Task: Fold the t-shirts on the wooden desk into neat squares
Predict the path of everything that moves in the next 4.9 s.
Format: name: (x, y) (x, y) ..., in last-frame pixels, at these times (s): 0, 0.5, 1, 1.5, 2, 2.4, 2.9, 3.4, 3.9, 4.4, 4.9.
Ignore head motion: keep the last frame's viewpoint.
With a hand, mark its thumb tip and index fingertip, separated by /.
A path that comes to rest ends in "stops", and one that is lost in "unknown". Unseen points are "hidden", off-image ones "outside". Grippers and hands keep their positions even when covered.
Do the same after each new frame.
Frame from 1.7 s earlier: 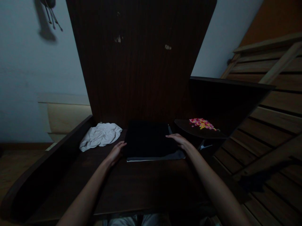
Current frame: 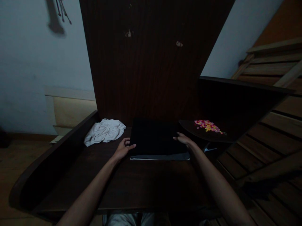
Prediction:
left hand: (137, 145)/(131, 140) (137, 146)/(130, 137) (139, 146)/(139, 136) (136, 144)/(138, 133) (137, 142)/(135, 133) (137, 139)/(137, 129) (140, 140)/(138, 130) (139, 140)/(138, 130) (139, 126)/(133, 124) (135, 128)/(133, 123) (149, 132)/(147, 126)
right hand: (173, 137)/(174, 132) (172, 132)/(173, 131) (169, 136)/(171, 134) (169, 131)/(170, 129) (170, 139)/(172, 139) (172, 137)/(170, 133) (172, 136)/(174, 132) (175, 140)/(175, 134) (171, 136)/(172, 128) (160, 132)/(162, 127) (163, 131)/(166, 127)

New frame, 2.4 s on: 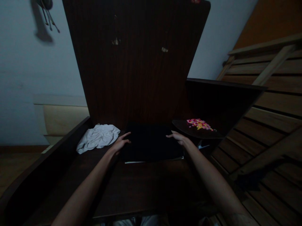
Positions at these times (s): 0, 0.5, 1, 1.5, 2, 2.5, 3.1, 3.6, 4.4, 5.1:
folded black t-shirt: (150, 143) (151, 141) (151, 140) (151, 141) (147, 140) (149, 155) stops
white t-shirt: (98, 137) (98, 137) (98, 137) (98, 137) (98, 137) (98, 137) (98, 137) (98, 137) (115, 139) (136, 135)
left hand: (131, 142)/(131, 132) (134, 143)/(133, 133) (133, 143)/(132, 133) (133, 129)/(128, 127) (130, 131)/(127, 126) (144, 134)/(142, 128) (145, 137)/(145, 131) (121, 139)/(121, 132) (112, 124)/(114, 130) (127, 145)/(128, 143)
right hand: (166, 137)/(164, 133) (166, 136)/(168, 132) (169, 140)/(169, 134) (165, 137)/(166, 128) (155, 133)/(156, 128) (157, 132)/(160, 128) (151, 136)/(152, 131) (150, 136)/(153, 131) (135, 141)/(133, 138) (155, 121)/(152, 125)

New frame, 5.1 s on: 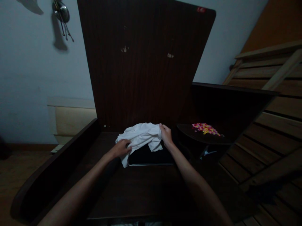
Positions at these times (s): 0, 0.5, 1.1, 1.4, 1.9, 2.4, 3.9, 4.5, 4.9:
white t-shirt: (141, 137) (137, 138) (140, 137) (144, 136) (139, 135) (142, 135) (141, 131) (144, 146) (140, 152)
right hand: (160, 124)/(157, 129) (155, 123)/(155, 129) (149, 134)/(150, 131) (163, 124)/(162, 122) (152, 138)/(154, 134) (155, 126)/(155, 126) (160, 119)/(163, 120) (156, 144)/(153, 145) (159, 134)/(160, 134)

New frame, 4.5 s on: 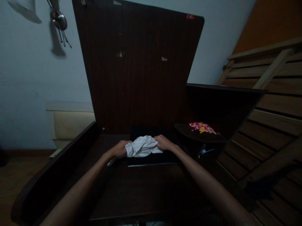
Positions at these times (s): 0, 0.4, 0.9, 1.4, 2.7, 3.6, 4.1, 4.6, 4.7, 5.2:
white t-shirt: (143, 146) (138, 152) (142, 155) (142, 156) (142, 159) (147, 155) (147, 159) (150, 159) (149, 159) (148, 161)
left hand: (131, 150)/(135, 148) (120, 136)/(119, 137) (115, 137)/(115, 138) unknown
right hand: (154, 144)/(151, 146) (156, 134)/(157, 134) (164, 129)/(169, 129) (173, 129)/(176, 131) (161, 132)/(162, 133) (168, 139)/(169, 140) (162, 156)/(167, 158) (176, 143)/(176, 145) (177, 142)/(177, 145) (171, 163)/(172, 162)

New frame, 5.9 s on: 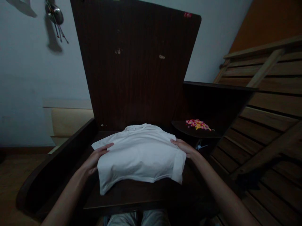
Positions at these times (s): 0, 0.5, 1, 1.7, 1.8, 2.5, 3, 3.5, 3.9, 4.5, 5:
white t-shirt: (143, 158) (142, 170) (142, 169) (142, 166) (142, 166) (141, 168) (141, 169) (138, 171) stops
left hand: (111, 153)/(113, 145) (110, 150)/(108, 148) (113, 140)/(111, 141) (114, 139)/(111, 134) (115, 138)/(112, 134) (115, 156)/(112, 162) (109, 156)/(107, 162) (100, 166)/(99, 164) (101, 145)/(95, 148) (98, 139)/(95, 137) (102, 138)/(101, 131)
right hand: (169, 141)/(169, 143) (173, 164)/(173, 162) (166, 138)/(170, 142) (160, 125)/(161, 126) (160, 125)/(161, 126) (167, 159)/(173, 164) (175, 158)/(179, 161) (171, 164)/(177, 168) (174, 140)/(177, 146) (176, 128)/(175, 130) (172, 125)/(173, 126)

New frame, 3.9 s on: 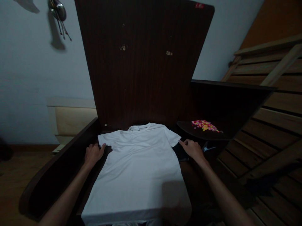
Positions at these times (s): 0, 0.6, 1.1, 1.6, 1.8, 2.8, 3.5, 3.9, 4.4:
left hand: (105, 145)/(99, 148) (102, 139)/(99, 136) (105, 138)/(105, 131) (126, 136)/(127, 130) (122, 134)/(124, 131) (122, 129)/(119, 130) (120, 126)/(119, 126) (129, 136)/(129, 136) (129, 143)/(130, 139)
right hand: (180, 142)/(183, 148) (182, 129)/(181, 131) (178, 125)/(179, 126) (161, 131)/(161, 131) (167, 144)/(163, 137) (147, 135)/(146, 135) (133, 135)/(132, 133) (155, 131)/(152, 131) (153, 130)/(152, 129)

